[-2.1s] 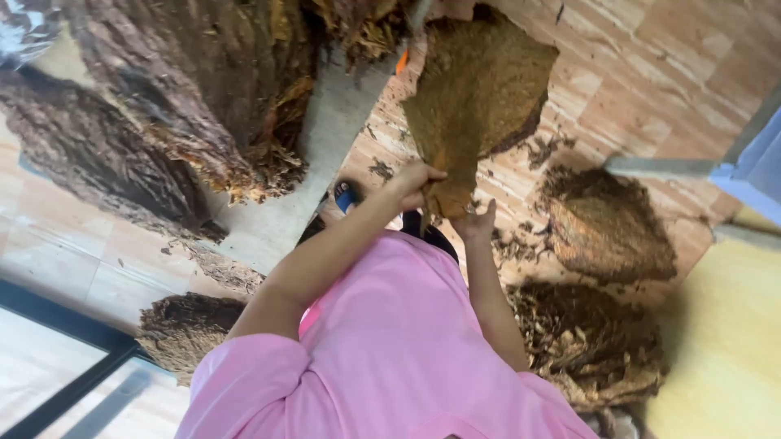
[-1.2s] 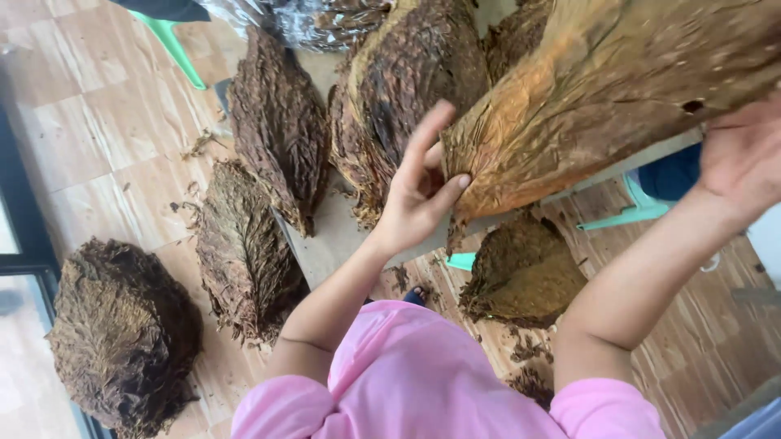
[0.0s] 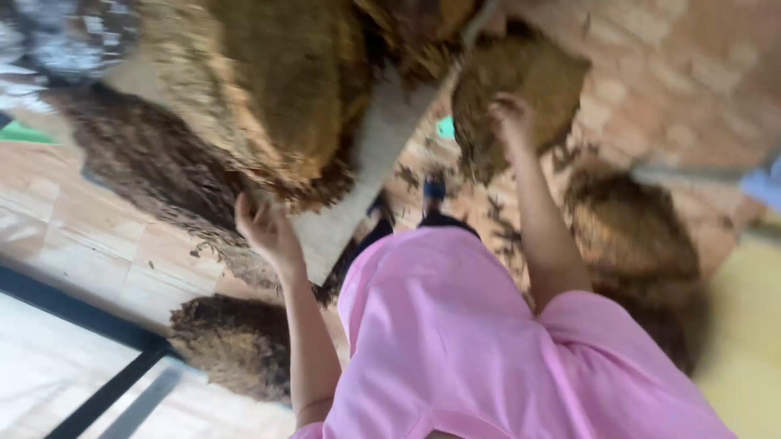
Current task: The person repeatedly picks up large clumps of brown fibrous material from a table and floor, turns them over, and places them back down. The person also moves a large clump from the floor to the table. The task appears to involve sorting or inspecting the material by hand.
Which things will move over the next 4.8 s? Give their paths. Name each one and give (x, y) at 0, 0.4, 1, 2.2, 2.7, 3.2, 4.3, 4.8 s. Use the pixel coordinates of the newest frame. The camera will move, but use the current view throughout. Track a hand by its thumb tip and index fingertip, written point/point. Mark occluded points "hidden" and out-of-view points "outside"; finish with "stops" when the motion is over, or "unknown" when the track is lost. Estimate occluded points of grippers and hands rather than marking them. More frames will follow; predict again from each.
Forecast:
golden tobacco leaf with small holes: (525, 98) (525, 98) (527, 110) (555, 136) outside outside (310, 79) (310, 79)
left hand: (278, 206)/(236, 196) (297, 248)/(264, 235) (394, 246)/(378, 218) (511, 208)/(506, 180) (213, 113)/(245, 94) (211, 156)/(217, 154) (217, 201)/(235, 187) unknown
right hand: (488, 102)/(497, 91) (481, 184)/(480, 186) (471, 172)/(471, 160) (610, 88)/(611, 85) unknown

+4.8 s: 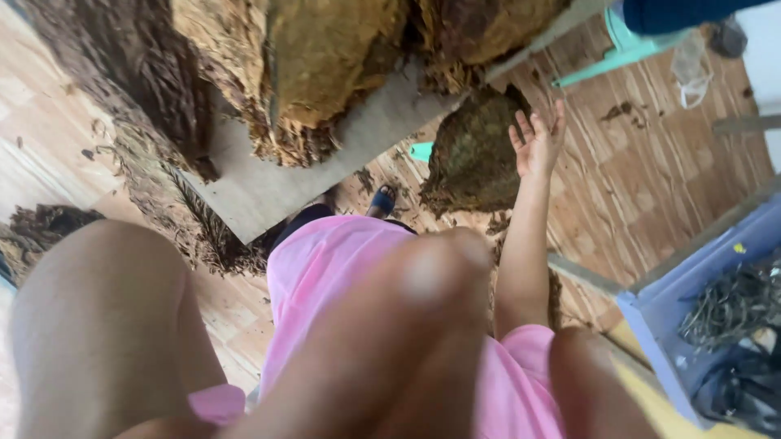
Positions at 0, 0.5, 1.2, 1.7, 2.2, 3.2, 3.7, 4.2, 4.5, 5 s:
green-brown mottled tobacco leaf: (476, 152) (476, 152) (475, 182) (469, 184) (498, 169) (542, 102) outside outside outside outside
right hand: (535, 115)/(560, 100) (487, 205)/(493, 202) (442, 206)/(434, 207) (448, 206)/(443, 215) (476, 214)/(467, 214) (638, 20)/(648, 2) outside outside outside outside

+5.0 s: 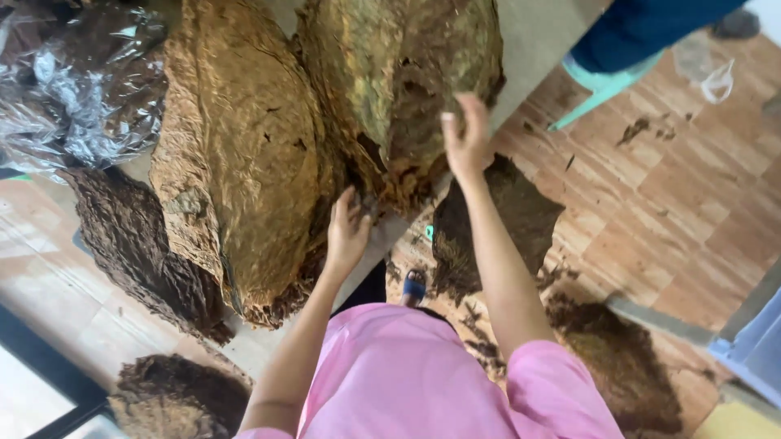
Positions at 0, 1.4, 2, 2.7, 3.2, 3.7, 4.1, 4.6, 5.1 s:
dark reddish-brown speckled tobacco leaf: (500, 226) (490, 232) (481, 240) (511, 281) (507, 210) (501, 78) (430, 83) (506, 139) (538, 327)
left hand: (367, 216)/(354, 188) (329, 360)/(331, 342) (405, 318)/(415, 296) (535, 223)/(534, 223) unknown
right hand: (448, 114)/(458, 95) (473, 286)/(466, 277) (545, 207)/(539, 210) (567, 302)/(553, 286) unknown

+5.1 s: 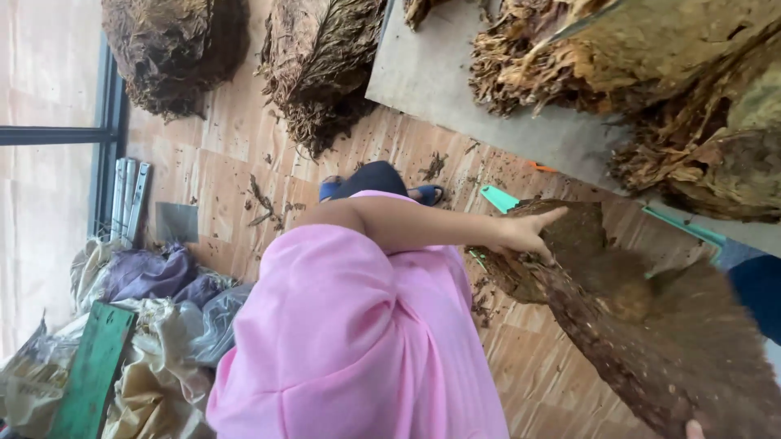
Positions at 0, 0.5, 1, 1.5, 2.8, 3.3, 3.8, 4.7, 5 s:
dark reddish-brown speckled tobacco leaf: (659, 335) (316, 172) outside outside (360, 111) stops
golden-brown speckled tobacco leaf: (567, 232) (567, 232) (567, 232) (567, 232) (567, 232) (567, 232) (536, 263) (581, 287) (582, 301)
left hand: (554, 272)/(567, 210) (224, 131)/(229, 120) outside (278, 30)/outside (183, 138)/(188, 127) (325, 190)/(326, 172) (429, 208)/(438, 198) (490, 274)/(490, 253) (500, 290)/(502, 271)
right hand: outside/(710, 395) (377, 170)/(395, 137) outside (392, 20)/outside (396, 244)/(390, 246) (459, 199)/(464, 202) (460, 210)/(457, 213) (481, 271)/(463, 262) (523, 343)/(503, 306)

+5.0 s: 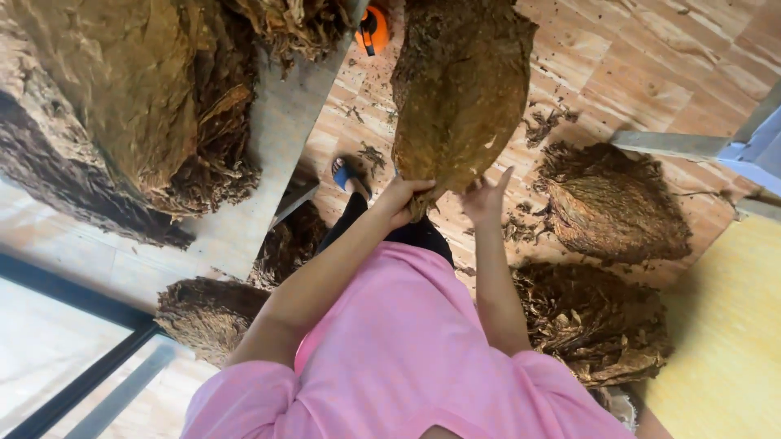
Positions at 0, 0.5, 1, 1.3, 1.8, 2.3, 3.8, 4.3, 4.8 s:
golden-brown speckled tobacco leaf: (461, 104) (433, 37) outside outside (64, 24) (108, 62) stops
torn olive-brown tobacco leaf: hidden (389, 109) (389, 109) (389, 109) (389, 109) (389, 109) (468, 97) (470, 61) (454, 56)
left hand: (440, 183)/(430, 167) (345, 109)/(358, 96) outside outside (92, 167)/(25, 145) (176, 101)/(108, 75) (368, 202)/(375, 183) (363, 209)/(369, 190) (418, 146)/(407, 140)
right hand: (515, 162)/(476, 165) outside unknown

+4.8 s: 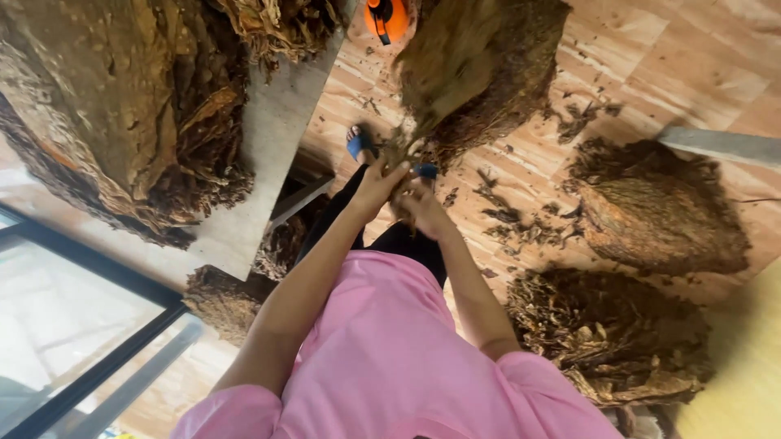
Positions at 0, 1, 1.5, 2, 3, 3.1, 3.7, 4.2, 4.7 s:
torn olive-brown tobacco leaf: (449, 67) outside hidden hidden hidden hidden hidden hidden hidden
dark brown tobacco leaf: (519, 79) (519, 79) (519, 79) (519, 79) (519, 79) (519, 79) (489, 66) (484, 73) (459, 59)
left hand: (410, 164)/(402, 155) outside unknown
right hand: (396, 196)/(392, 193) outside outside outside (425, 143)/(425, 139) (414, 140)/(421, 142) (437, 113)/(430, 120) (433, 121)/(431, 125) (430, 136)/(430, 149)

